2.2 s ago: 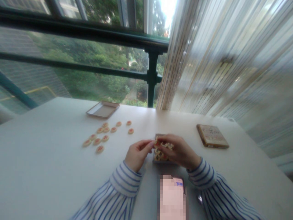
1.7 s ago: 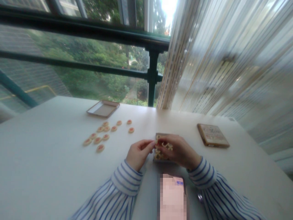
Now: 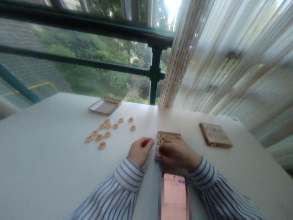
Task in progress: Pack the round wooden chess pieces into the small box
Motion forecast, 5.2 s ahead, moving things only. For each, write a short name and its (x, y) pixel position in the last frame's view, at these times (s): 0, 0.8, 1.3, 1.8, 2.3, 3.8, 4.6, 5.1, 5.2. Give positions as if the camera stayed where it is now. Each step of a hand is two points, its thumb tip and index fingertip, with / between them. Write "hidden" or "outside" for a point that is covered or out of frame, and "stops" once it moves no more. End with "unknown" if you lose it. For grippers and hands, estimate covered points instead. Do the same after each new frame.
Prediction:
left hand: (154, 142)/(154, 142) (155, 142)/(155, 142) (155, 142)/(155, 143) (154, 142)/(154, 143) (155, 144)/(155, 142) (157, 147)/(158, 143) (156, 145)/(155, 141) stops
right hand: (162, 157)/(161, 155) (162, 157)/(161, 156) (162, 157)/(162, 156) (162, 157)/(162, 155) (168, 146)/(169, 146) (182, 141)/(182, 141) (181, 137)/(181, 135) (177, 137)/(178, 138) (177, 138)/(178, 139)

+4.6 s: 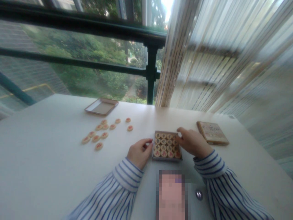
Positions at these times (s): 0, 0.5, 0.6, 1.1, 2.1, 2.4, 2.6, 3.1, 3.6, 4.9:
round wooden chess piece with red character: (104, 135) (104, 135) (104, 135) (104, 135) hidden hidden hidden hidden hidden (113, 137)
left hand: (153, 145)/(153, 141) (152, 144)/(152, 142) (152, 144)/(152, 142) (150, 144)/(151, 142) (114, 137)/(115, 133) (106, 137)/(107, 131) (105, 137)/(107, 131) (106, 138)/(107, 132) (105, 137)/(108, 133) (114, 138)/(113, 132)
right hand: (178, 136)/(178, 134) (174, 137)/(175, 137) (174, 137)/(175, 138) (172, 139)/(171, 139) (141, 143)/(139, 141) (131, 142)/(129, 140) (127, 142)/(126, 140) (122, 139)/(121, 137) (123, 139)/(122, 136) (133, 137)/(130, 134)

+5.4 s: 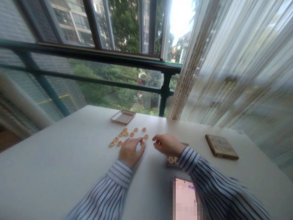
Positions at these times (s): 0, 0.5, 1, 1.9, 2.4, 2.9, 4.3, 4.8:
round wooden chess piece with red character: (142, 143) (152, 143) (159, 145) (168, 143) (168, 144) stops
left hand: (143, 145)/(143, 140) (154, 147)/(153, 140) (160, 147)/(160, 141) (168, 146)/(168, 140) (168, 147)/(168, 141) (169, 149)/(169, 142) (169, 148)/(168, 145) (168, 147)/(168, 145)
right hand: (156, 145)/(152, 141) (163, 145)/(160, 141) (169, 146)/(165, 143) (175, 144)/(172, 144) (175, 145)/(172, 144) (175, 145)/(172, 145) (174, 146)/(171, 145) (173, 149)/(171, 148)

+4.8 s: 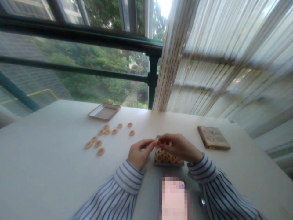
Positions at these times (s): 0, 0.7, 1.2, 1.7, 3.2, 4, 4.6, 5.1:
round wooden chess piece with red character: (157, 142) (158, 143) (159, 144) (160, 145) (160, 150) stops
right hand: (160, 147)/(158, 145) (159, 149)/(157, 145) (160, 149)/(159, 146) (163, 150)/(160, 149) (162, 152)/(164, 153) stops

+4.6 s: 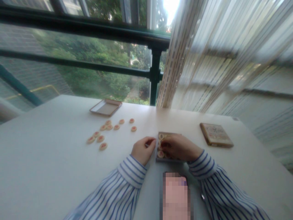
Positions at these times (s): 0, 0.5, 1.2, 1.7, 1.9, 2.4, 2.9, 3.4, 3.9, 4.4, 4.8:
right hand: (164, 148)/(164, 150) (163, 149)/(164, 150) (169, 142)/(167, 141) (181, 135)/(183, 136) (182, 135)/(183, 139) (181, 135)/(181, 138) (171, 141)/(167, 141) (163, 147)/(163, 151) (164, 147)/(162, 151) stops

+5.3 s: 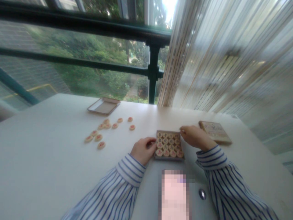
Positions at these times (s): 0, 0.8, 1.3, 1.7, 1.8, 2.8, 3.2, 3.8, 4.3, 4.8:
left hand: (156, 145)/(157, 141) (156, 145)/(157, 141) (154, 141)/(154, 139) (152, 141)/(153, 139) (151, 141)/(152, 140) (109, 137)/(111, 133) (105, 130)/(108, 126) (109, 127)/(110, 125) (109, 127)/(111, 125) (110, 126)/(112, 120)
right hand: (182, 132)/(182, 134) (181, 135)/(181, 137) (180, 131)/(179, 130) (174, 133)/(172, 130) (173, 134)/(171, 131) (147, 135)/(146, 135) (131, 130)/(131, 131) (124, 129)/(123, 129) (125, 128)/(124, 129) (128, 128)/(126, 128)

